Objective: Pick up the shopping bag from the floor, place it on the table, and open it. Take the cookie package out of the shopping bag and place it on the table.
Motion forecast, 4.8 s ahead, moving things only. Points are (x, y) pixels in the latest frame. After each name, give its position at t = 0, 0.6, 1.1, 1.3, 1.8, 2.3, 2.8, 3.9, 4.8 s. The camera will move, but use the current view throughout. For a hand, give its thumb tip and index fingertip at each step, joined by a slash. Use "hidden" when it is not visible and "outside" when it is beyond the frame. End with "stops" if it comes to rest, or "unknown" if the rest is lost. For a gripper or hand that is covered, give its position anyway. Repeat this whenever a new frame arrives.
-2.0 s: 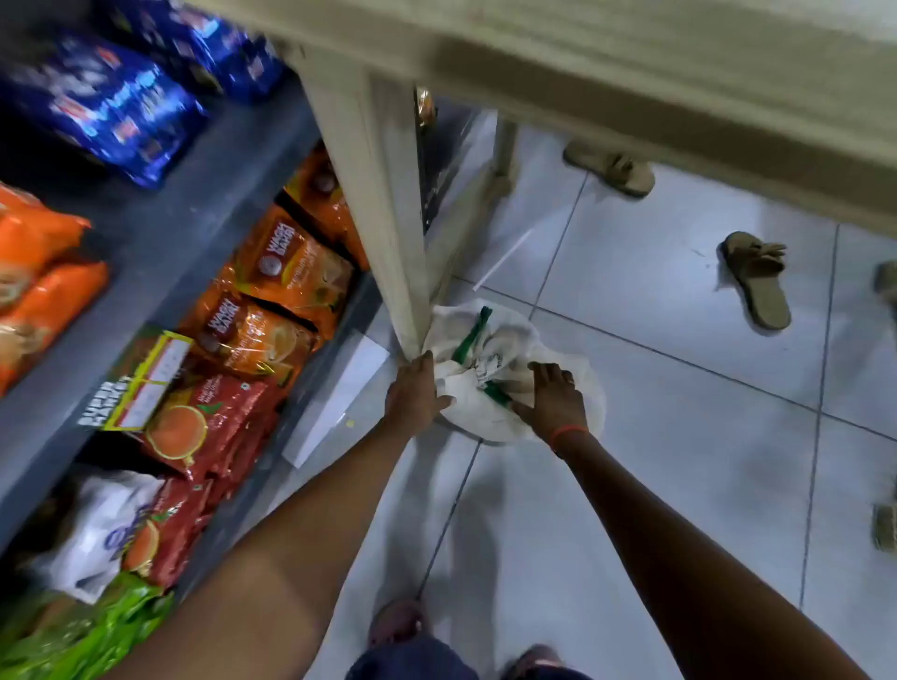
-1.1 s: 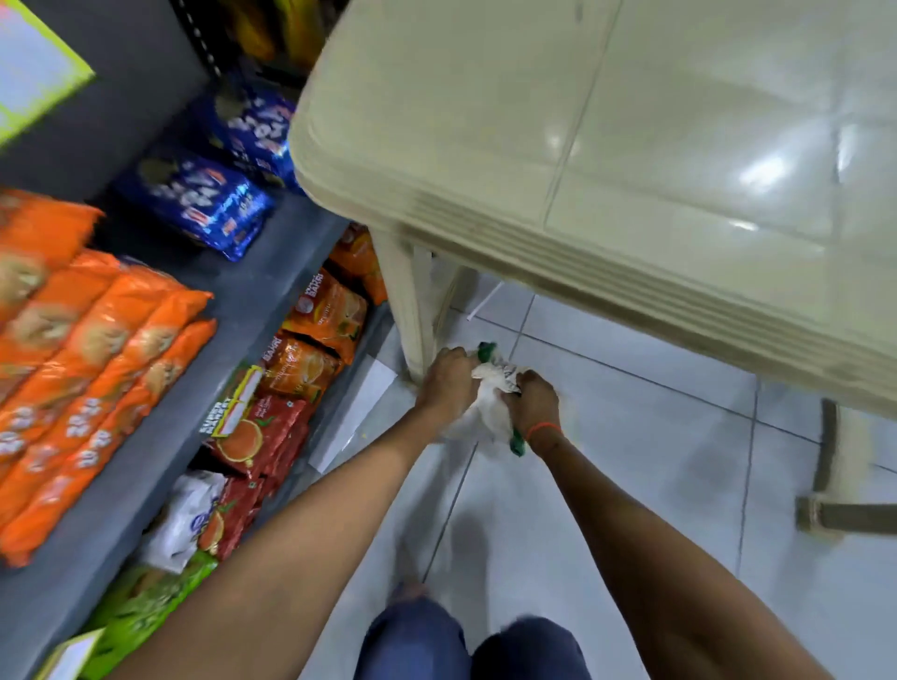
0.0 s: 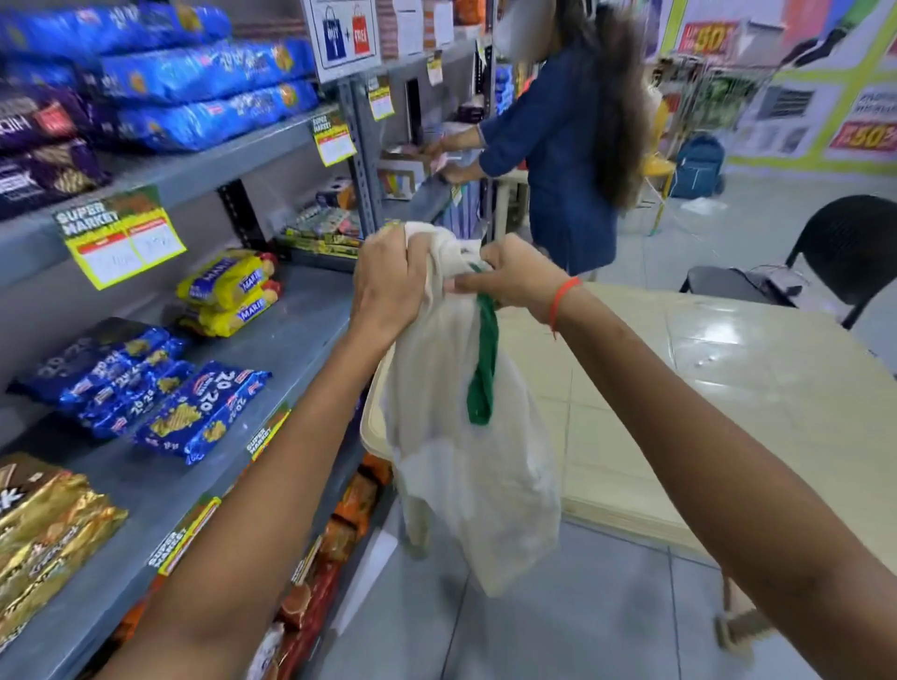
white cloth bag with green handles: (462, 414) (467, 302) (461, 341) (460, 335) (469, 341) (466, 345) (462, 341) (457, 351) (466, 362)
left hand: (409, 231)/(411, 246) (432, 219)/(433, 236) (433, 341)/(430, 343) (442, 341)/(427, 328) (434, 327)/(429, 327) (439, 330)/(428, 324) (441, 328)/(426, 302) (446, 316)/(452, 317) (405, 367)/(431, 313)
right hand: (449, 288)/(485, 284) (463, 233)/(479, 247) (457, 349)/(463, 337) (458, 330)/(469, 314) (488, 312)/(490, 320) (476, 322)/(479, 326) (472, 318)/(482, 307) (487, 351)/(496, 340) (497, 390)/(520, 342)

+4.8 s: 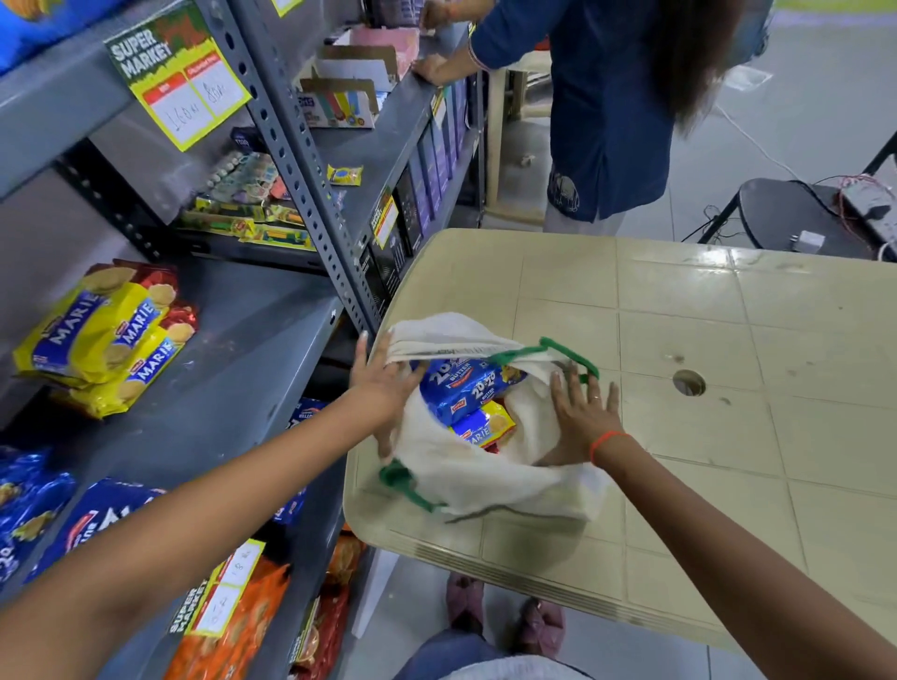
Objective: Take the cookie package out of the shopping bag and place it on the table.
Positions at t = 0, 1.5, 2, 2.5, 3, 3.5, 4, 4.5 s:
blue 20-20 cookie package: (462, 386) (462, 386) (460, 364) (491, 385) (673, 457) stops
yellow Marie biscuit package: (484, 425) (484, 425) (484, 425) (484, 425) (484, 425) (484, 425) (464, 413) (498, 402)
left hand: (395, 454)/(424, 351) (405, 412)/(410, 334) (426, 368)/(428, 332) (477, 359)/(457, 367) (647, 486)/(637, 452) (640, 459)/(630, 441) (442, 423)/(426, 425) (488, 407)/(480, 403)
right hand: (531, 465)/(556, 376) (496, 468)/(526, 380) (493, 383)/(525, 379) (504, 382)/(503, 389) (676, 465)/(676, 445) (692, 457)/(700, 441) (476, 409)/(498, 418) (510, 390)/(522, 371)

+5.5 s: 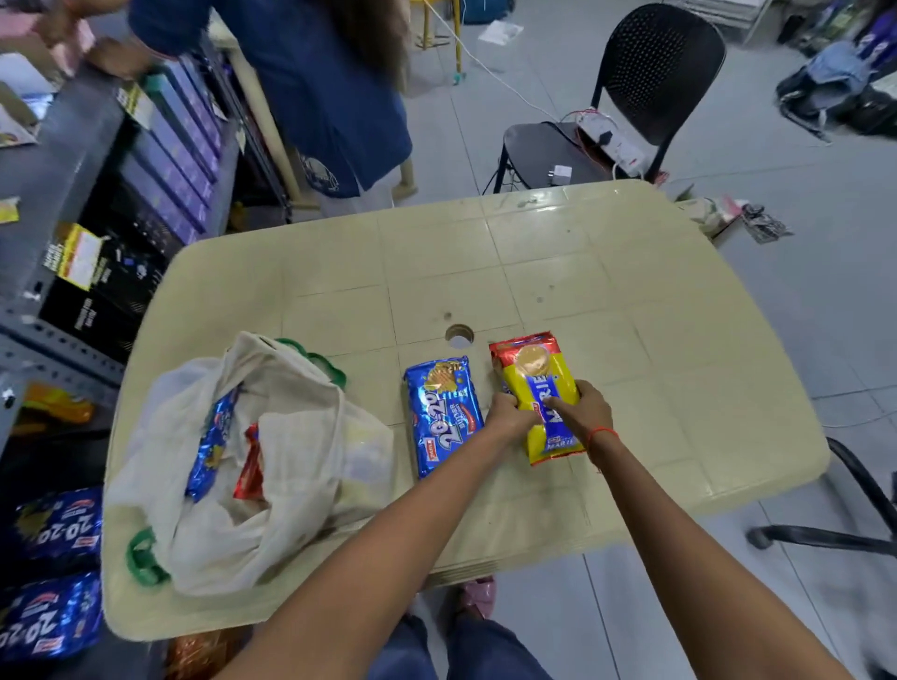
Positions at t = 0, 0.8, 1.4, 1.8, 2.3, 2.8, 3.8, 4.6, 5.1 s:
white cloth bag with green handles: (252, 463) (246, 466) (263, 460) (255, 458) (261, 490) (260, 464) stops
blue 20-20 cookie package: (212, 443) (212, 443) (197, 453) (185, 441) (258, 426) (464, 371) (621, 379) stops
left hand: (545, 421)/(530, 412) (214, 436)/(213, 420) (100, 467)/(92, 473) (95, 463)/(88, 455) (211, 423)/(211, 450) (451, 370)/(436, 359) (514, 367)/(507, 344) (227, 459)/(235, 467) (209, 464)/(221, 467)
right hand: (545, 397)/(563, 391) (245, 415)/(247, 419) (173, 460)/(207, 461) (171, 443)/(203, 442) (241, 410)/(271, 411) (485, 359)/(495, 366) (549, 343)/(555, 335) (251, 438)/(254, 432) (255, 421)/(241, 412)

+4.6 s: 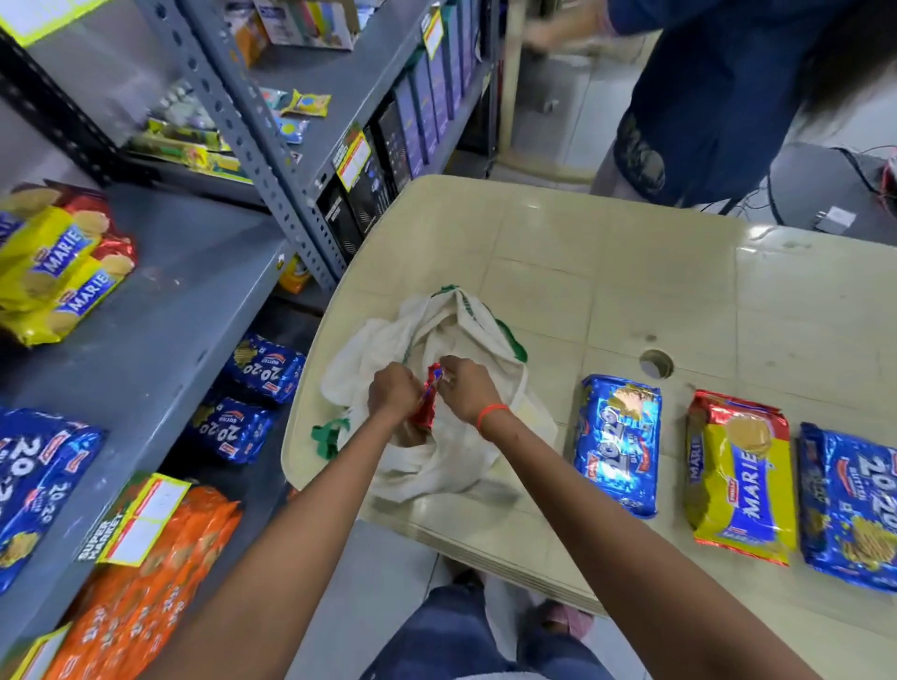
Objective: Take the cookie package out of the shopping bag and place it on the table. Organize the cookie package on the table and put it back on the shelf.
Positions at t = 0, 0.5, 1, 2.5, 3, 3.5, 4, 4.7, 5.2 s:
white cloth bag with green handles: (435, 400) (431, 398) (436, 415) (405, 383) stops
blue 20-20 cookie package: (618, 443) (618, 443) (618, 443) (618, 443) (618, 443) (627, 448) (626, 442) (894, 507) (893, 507)
yellow Marie biscuit package: (428, 400) (432, 398) (434, 369) outside outside outside outside outside outside
left hand: (414, 385)/(415, 394) (401, 384)/(405, 388) (405, 350)/(395, 348) outside outside (625, 422)/(598, 394) (615, 425)/(598, 423) (873, 504)/(855, 479) outside
right hand: (443, 379)/(443, 372) (447, 364)/(435, 348) (433, 315)/(437, 315) outside outside (708, 422)/(699, 412) (646, 431)/(653, 419) outside outside

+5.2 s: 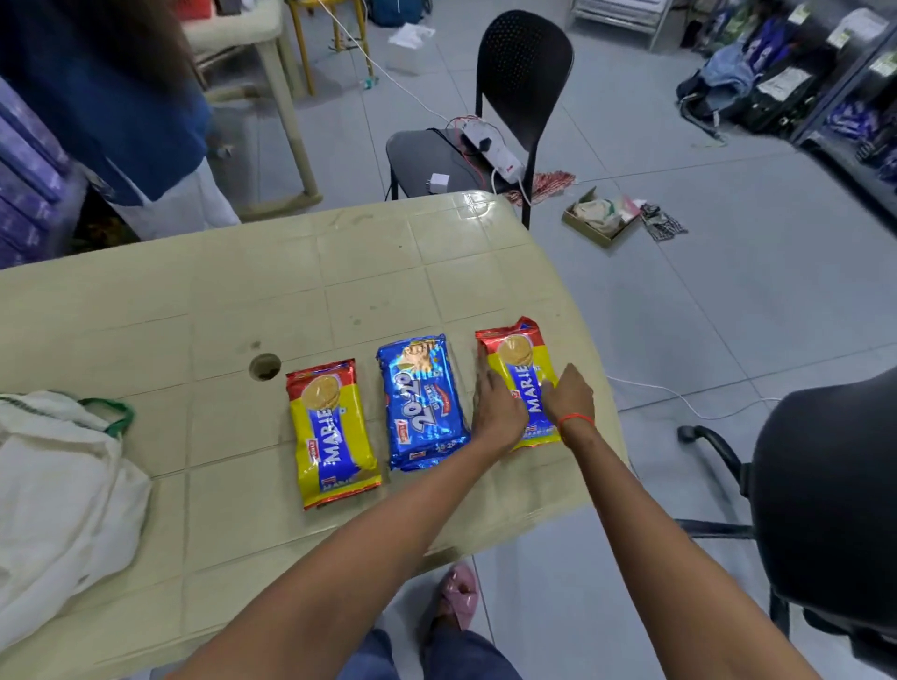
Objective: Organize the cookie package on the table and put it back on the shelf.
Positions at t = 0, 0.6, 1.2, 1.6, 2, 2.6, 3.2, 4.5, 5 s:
blue 20-20 cookie package: (422, 397) (422, 397) (422, 397) (416, 399) (424, 400) (451, 383) outside outside outside
blue 20-20 cookie package: (425, 461) hidden hidden hidden hidden hidden (48, 432) outside outside
yellow Marie biscuit package: (520, 383) (482, 327) (323, 410) (326, 418) stops
left hand: (516, 401)/(496, 373) (473, 354)/(462, 332) (309, 439)/(304, 411) (373, 392)/(362, 364) (435, 435)/(440, 456) (432, 391)/(435, 404) outside unknown
right hand: (545, 387)/(562, 377) (502, 348)/(504, 333) (348, 429)/(355, 408) (435, 402)/(450, 386) (403, 345)/(425, 344) (417, 308)/(470, 333) outside/(25, 314) outside outside

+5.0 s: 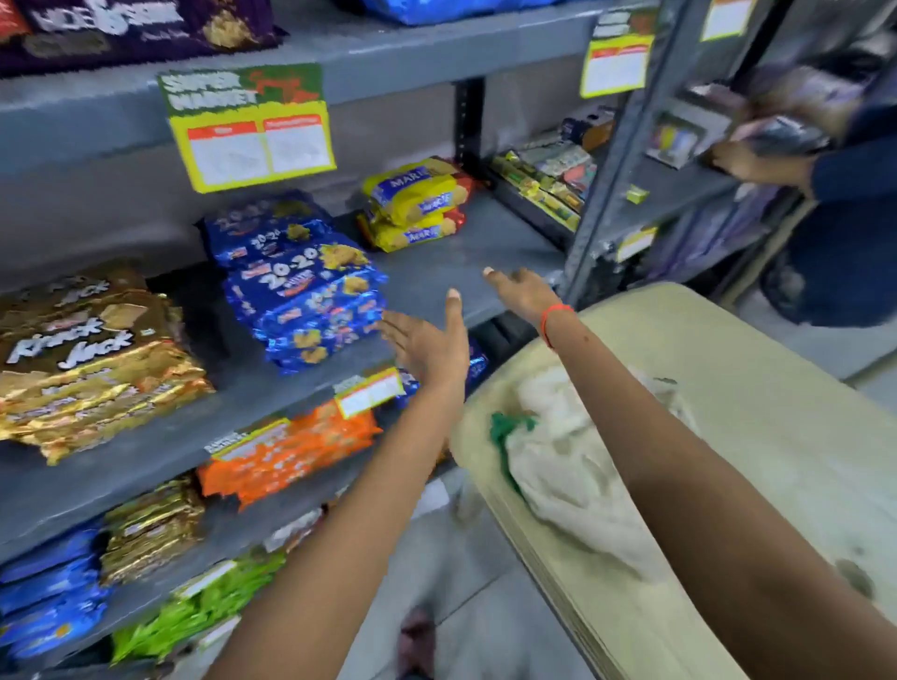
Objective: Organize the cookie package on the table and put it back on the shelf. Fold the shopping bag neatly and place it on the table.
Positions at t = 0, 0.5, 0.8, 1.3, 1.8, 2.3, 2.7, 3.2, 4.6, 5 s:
white cloth bag with green handles: (582, 463) (582, 463) (582, 463) (582, 463) (582, 463) (582, 463) (582, 463) (582, 463) (611, 452) (652, 475)
yellow Marie biscuit package: outside outside outside outside (850, 599) (582, 332) (481, 270) (473, 272) (466, 277) (466, 277)
yellow Marie biscuit package: outside outside outside outside (850, 544) (571, 291) (467, 229) (463, 229) stops
left hand: (470, 293)/(404, 321) outside outside outside (833, 507)/(798, 526) (547, 269)/(540, 302) (444, 208)/(456, 236) (455, 208)/(439, 263) (580, 386)/(575, 392) (600, 358)/(582, 363)
right hand: (490, 272)/(516, 282) outside outside outside outside/(876, 523) (604, 233)/(599, 263) (492, 192)/(506, 216) (516, 205)/(525, 228) (691, 543)/(711, 539) (819, 521)/(799, 535)

